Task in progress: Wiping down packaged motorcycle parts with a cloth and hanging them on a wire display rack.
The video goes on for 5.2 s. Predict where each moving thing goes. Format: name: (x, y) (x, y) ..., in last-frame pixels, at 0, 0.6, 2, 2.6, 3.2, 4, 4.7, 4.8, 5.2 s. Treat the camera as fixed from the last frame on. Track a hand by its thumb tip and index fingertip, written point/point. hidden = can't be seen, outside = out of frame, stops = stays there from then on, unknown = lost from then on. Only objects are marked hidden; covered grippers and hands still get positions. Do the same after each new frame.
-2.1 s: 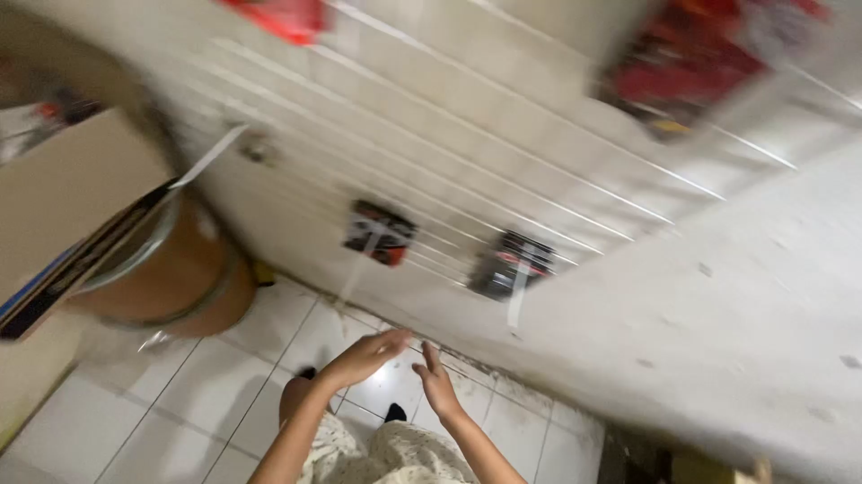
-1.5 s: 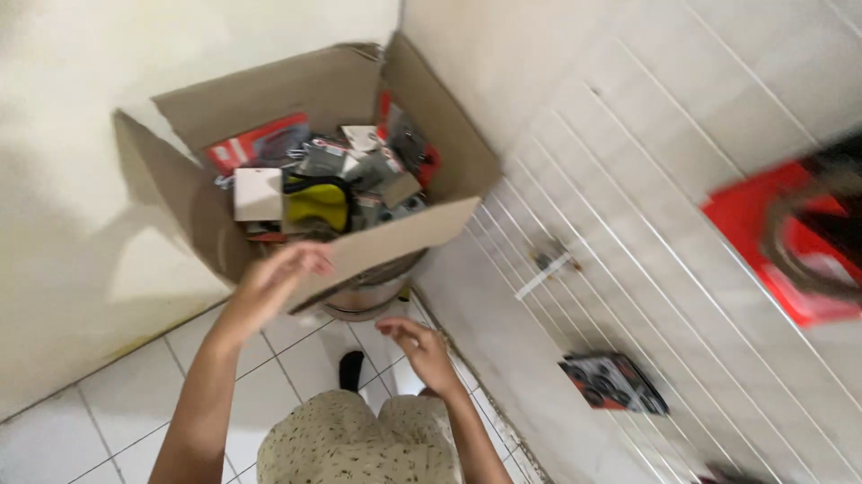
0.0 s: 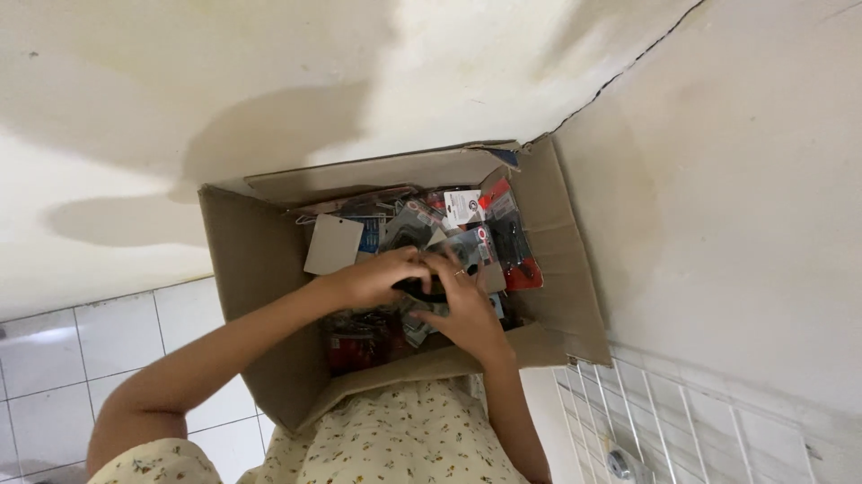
yellow cloth with black trim: (420, 285) (444, 314) (446, 291) (491, 253) (443, 273) (457, 286) (431, 243) (396, 273) (381, 302)
gray parts package with white back: hidden hidden hidden (421, 257) (407, 267) (395, 271) (393, 290) (400, 278) (392, 262)
left hand: (398, 299)/(422, 288) (401, 326)/(409, 293) (408, 309)/(402, 281) (364, 254)/(368, 236) (375, 247)/(382, 247) (401, 294)/(390, 225) (377, 254)/(387, 251) (377, 256)/(404, 249) (357, 248)/(388, 245)
right hand: (415, 312)/(423, 254) (482, 309)/(478, 287) (473, 301)/(528, 244) (508, 227)/(533, 199) (437, 263)/(438, 248) (477, 259)/(475, 236) (432, 257)/(441, 224) (407, 265)/(418, 236) (399, 305)/(401, 274)

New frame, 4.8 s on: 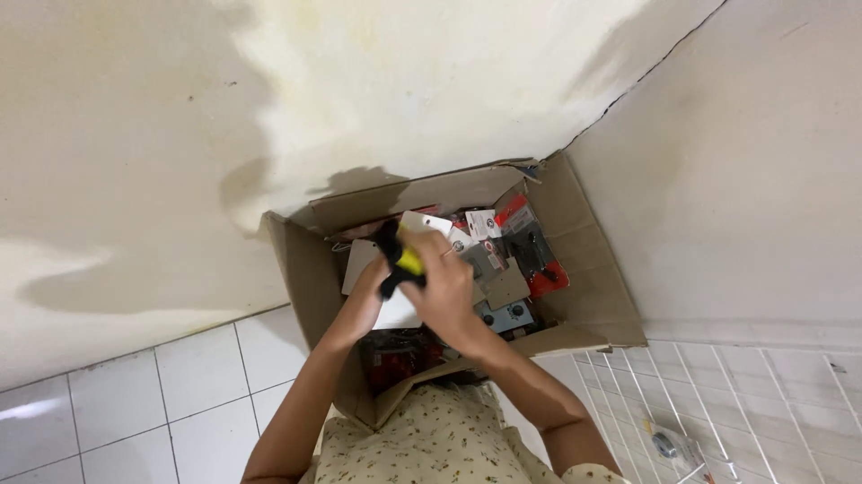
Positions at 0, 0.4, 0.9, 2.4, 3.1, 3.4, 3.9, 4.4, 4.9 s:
yellow cloth with black trim: (401, 261) (391, 291) (425, 261) (385, 302) (374, 296) (389, 265) (410, 249) (380, 281) (382, 274)
gray parts package with white back: (408, 272) (398, 258) (389, 259) (348, 254) (352, 246) (373, 271) (378, 271) (382, 258) (387, 252)
left hand: (383, 254)/(409, 246) (364, 248)/(393, 245) (353, 245)/(377, 222) (290, 245)/(347, 214) (304, 248)/(353, 221) (358, 258)/(390, 254) (336, 253)/(382, 241) (341, 249)/(377, 248) (352, 253)/(388, 253)
right hand: (412, 258)/(418, 227) (410, 297)/(408, 265) (404, 276)/(407, 245) (377, 308)/(361, 293) (373, 299)/(362, 273) (397, 250)/(396, 219) (398, 257)/(399, 223) (371, 281)/(370, 254) (396, 259)/(396, 231)

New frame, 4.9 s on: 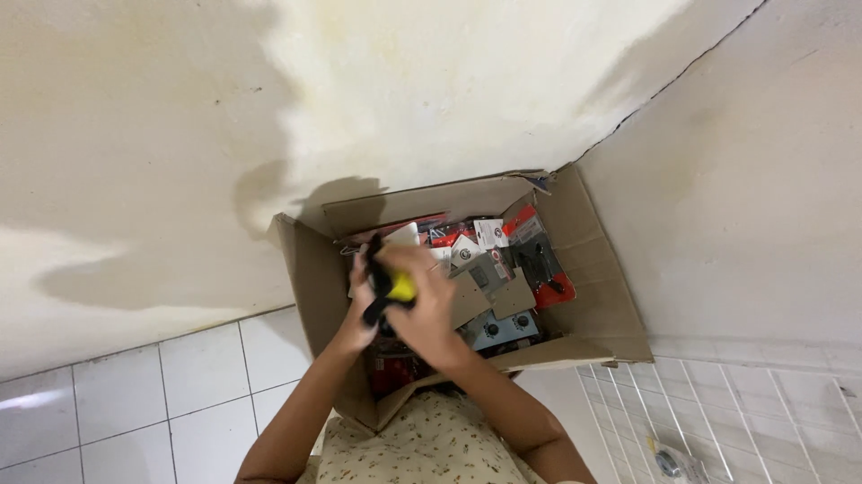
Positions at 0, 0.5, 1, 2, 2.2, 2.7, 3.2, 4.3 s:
yellow cloth with black trim: (388, 285) (402, 294) (378, 291) (401, 301) (427, 301) (451, 305) (407, 290) (372, 308)
gray parts package with white back: (393, 262) (388, 278) (399, 276) (382, 287) (371, 287) (361, 280) (375, 280) (369, 268)
left hand: (359, 264)/(395, 263) (335, 269)/(389, 255) (387, 287)/(380, 254) (340, 261)/(384, 249) (325, 255)/(387, 238) (301, 257)/(363, 231) (329, 260)/(391, 242) (311, 266)/(379, 241)
right hand: (401, 270)/(401, 243) (404, 298)/(396, 270) (384, 279)/(378, 262) (408, 310)/(391, 281) (424, 305)/(409, 280) (446, 284)/(450, 264) (408, 294)/(409, 258) (381, 313)/(369, 279)

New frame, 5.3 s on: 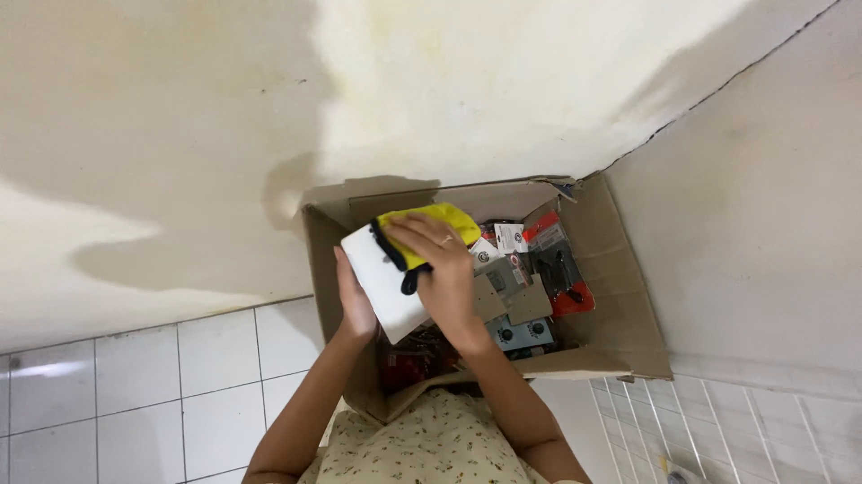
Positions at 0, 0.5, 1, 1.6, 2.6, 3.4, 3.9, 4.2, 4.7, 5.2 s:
yellow cloth with black trim: (426, 233) (422, 260) (407, 262) (389, 280) (407, 306) (428, 294) (449, 269) (416, 320) (462, 307) (452, 286)
gray parts package with white back: (387, 282) (403, 294) (397, 296) (391, 274) (395, 268) (372, 270) (413, 305) (361, 264) (396, 259) (368, 262)
left hand: (335, 255)/(374, 260) (355, 250)/(394, 237) (358, 257)/(394, 243) (351, 260)/(395, 252) (353, 263)/(406, 254) (320, 254)/(378, 226) (394, 260)/(416, 277) (310, 260)/(343, 235) (344, 231)/(368, 215) (335, 242)/(361, 194)
right hand: (413, 259)/(385, 237) (441, 269)/(456, 247) (390, 257)/(406, 231) (384, 268)/(391, 243) (388, 297)/(404, 271) (433, 301)/(409, 275) (429, 263)/(448, 244) (407, 328)/(412, 300) (439, 308)/(452, 289) (435, 291)/(447, 271)

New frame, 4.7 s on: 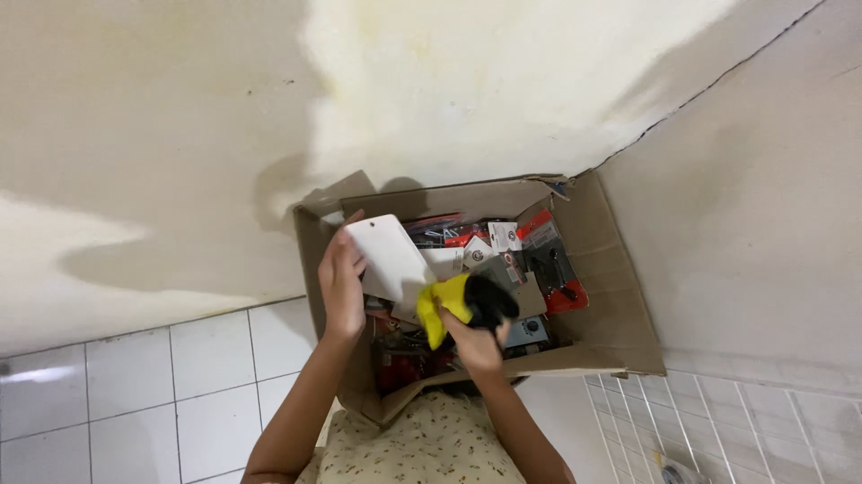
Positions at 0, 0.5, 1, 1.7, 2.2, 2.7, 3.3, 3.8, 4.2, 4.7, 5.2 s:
yellow cloth with black trim: (461, 304) (449, 284) (400, 320) (545, 377) (489, 244) stops
gray parts package with white back: (391, 261) (362, 266) (406, 258) (375, 290) (409, 311) outside outside outside outside outside outside
left hand: (336, 236)/(360, 216) (327, 249)/(351, 197) (355, 271)/(419, 242) (352, 275)/(376, 266) (405, 287)/(425, 295) outside outside outside outside outside outside
right hand: (436, 308)/(449, 288) (432, 291)/(443, 271) (386, 310)/(401, 288) (492, 331)/(495, 291) (510, 397)/(521, 369) outside outside outside outside outside outside

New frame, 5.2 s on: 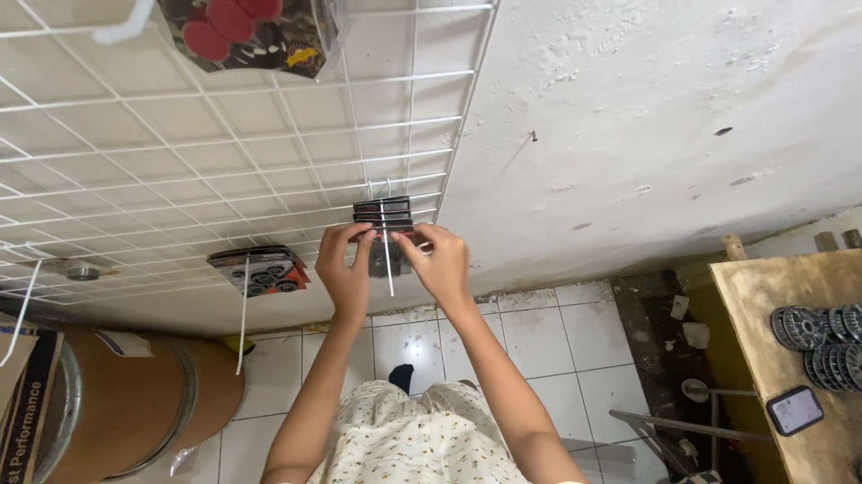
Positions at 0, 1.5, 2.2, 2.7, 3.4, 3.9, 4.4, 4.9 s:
gray parts package with white back: (385, 249) (429, 206) hidden hidden hidden hidden hidden hidden
left hand: (373, 233)/(367, 226) outside outside outside outside outside outside outside

